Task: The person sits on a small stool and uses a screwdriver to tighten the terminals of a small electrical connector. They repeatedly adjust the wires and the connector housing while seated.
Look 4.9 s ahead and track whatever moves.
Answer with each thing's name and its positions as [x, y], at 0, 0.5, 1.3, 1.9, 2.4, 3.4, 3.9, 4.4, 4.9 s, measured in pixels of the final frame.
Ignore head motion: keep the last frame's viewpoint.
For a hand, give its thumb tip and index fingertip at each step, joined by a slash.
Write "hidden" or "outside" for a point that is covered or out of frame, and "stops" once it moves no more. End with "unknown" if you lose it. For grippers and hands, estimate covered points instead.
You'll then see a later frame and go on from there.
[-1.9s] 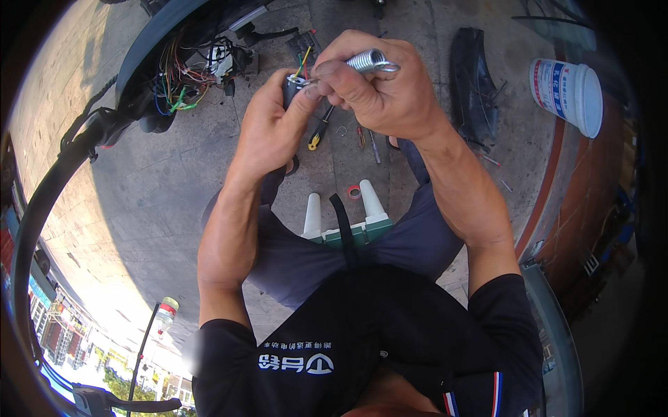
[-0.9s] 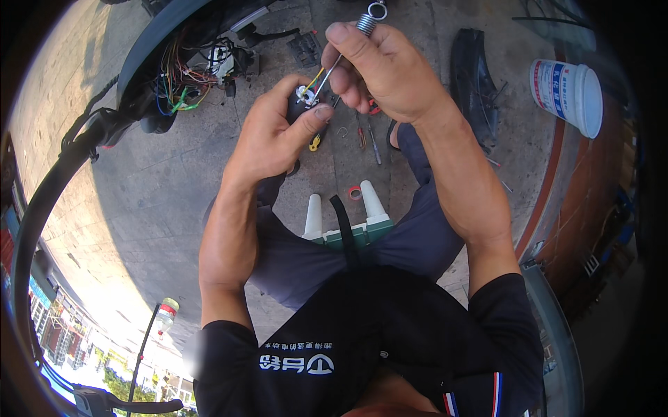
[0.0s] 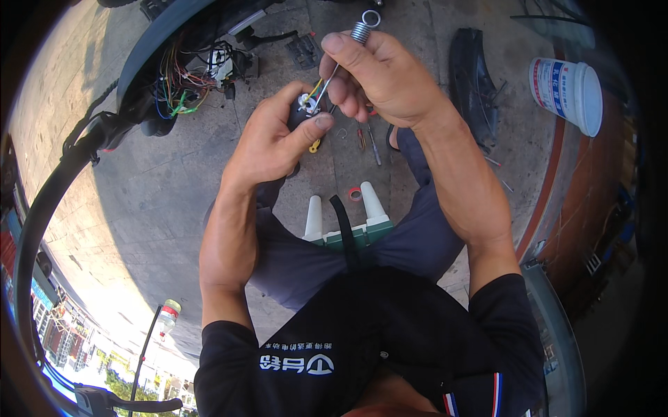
black cylindrical connector with red, yellow and green wires: [305, 108] [291, 98] [293, 98] [292, 107] [287, 102] [288, 99] [285, 100] [292, 103] [297, 105]
metal coil spring tool with long straight tip: [358, 35] [356, 65] [387, 31] [377, 51] [365, 84] [409, 46] [387, 39] [375, 31] [364, 31]
left hand: [333, 120]/[323, 106] [317, 102]/[306, 93] [319, 104]/[302, 86] [309, 105]/[297, 86] [307, 107]/[295, 87] [311, 104]/[288, 74] [319, 109]/[300, 87] [329, 113]/[314, 88] [330, 112]/[322, 99]
right hand: [327, 36]/[324, 77] [316, 70]/[313, 84] [354, 22]/[333, 61] [337, 52]/[331, 85] [317, 96]/[317, 95] [368, 37]/[349, 64] [348, 32]/[333, 72] [342, 22]/[323, 67] [331, 28]/[322, 74]

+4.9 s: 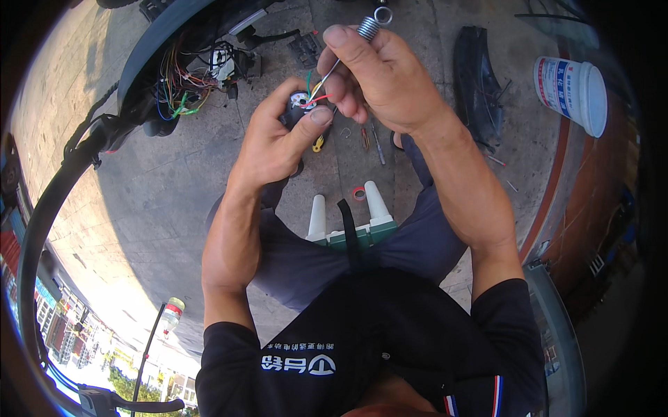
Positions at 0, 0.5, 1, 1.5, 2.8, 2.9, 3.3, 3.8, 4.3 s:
black cylindrical connector with red, yellow and green wires: [299, 106] [288, 118] [296, 123] [312, 123] [282, 81] [284, 81] [278, 104] [269, 119] [274, 110]
metal coil spring tool with long straight tip: [365, 31] [417, 51] [395, 83] [356, 46] [351, 43] [354, 43] [357, 98] [360, 82] [346, 103]
left hand: [332, 114]/[323, 101] [320, 118]/[302, 100] [328, 123]/[310, 102] [343, 136]/[331, 121] [308, 88]/[281, 64] [306, 87]/[287, 61] [307, 113]/[292, 90] [305, 116]/[291, 112] [308, 110]/[294, 93]
right hand: [331, 28]/[322, 75] [393, 44]/[351, 87] [356, 92]/[336, 110] [325, 44]/[324, 94] [355, 43]/[317, 12] [358, 47]/[326, 15] [336, 103]/[307, 90] [330, 87]/[306, 69] [317, 104]/[294, 89]

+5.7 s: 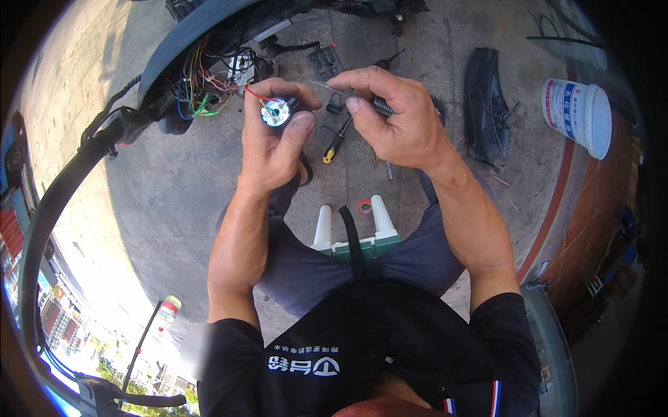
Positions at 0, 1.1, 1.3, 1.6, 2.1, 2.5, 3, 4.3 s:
black cylindrical connector with red, yellow and green wires: [276, 113] [296, 110] [298, 113] [301, 116] [296, 115] [289, 116] [297, 120] [291, 102]
left hand: [310, 118]/[289, 86] [318, 127]/[311, 90] [322, 129]/[314, 94] [322, 128]/[315, 94] [319, 128]/[311, 93] [314, 130]/[308, 95] [316, 116]/[307, 89] [323, 109]/[299, 86]

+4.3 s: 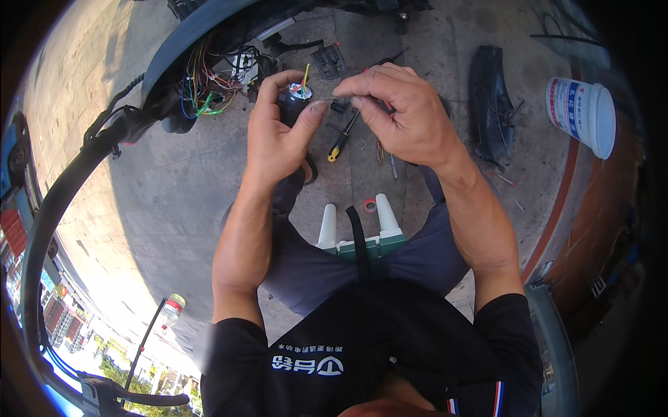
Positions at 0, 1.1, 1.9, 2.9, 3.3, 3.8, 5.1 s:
black cylindrical connector with red, yellow and green wires: [295, 100] [323, 115] [302, 100] [296, 92] [286, 97] [305, 102] [321, 115]
metal coil spring tool with long straight tip: [376, 102] [378, 108] [364, 108] [330, 102] [338, 102] [345, 103] [375, 117]
left hand: [328, 107]/[303, 84] [349, 124]/[340, 109] [328, 105]/[312, 88] [319, 97]/[293, 79] [311, 100]/[294, 84] [322, 114]/[309, 84] [347, 129]/[330, 104]
right hand: [358, 100]/[342, 90] [352, 113]/[355, 106] [342, 110]/[326, 95] [328, 105]/[319, 87] [326, 97]/[308, 80] [352, 100]/[335, 93] [357, 115]/[351, 106]

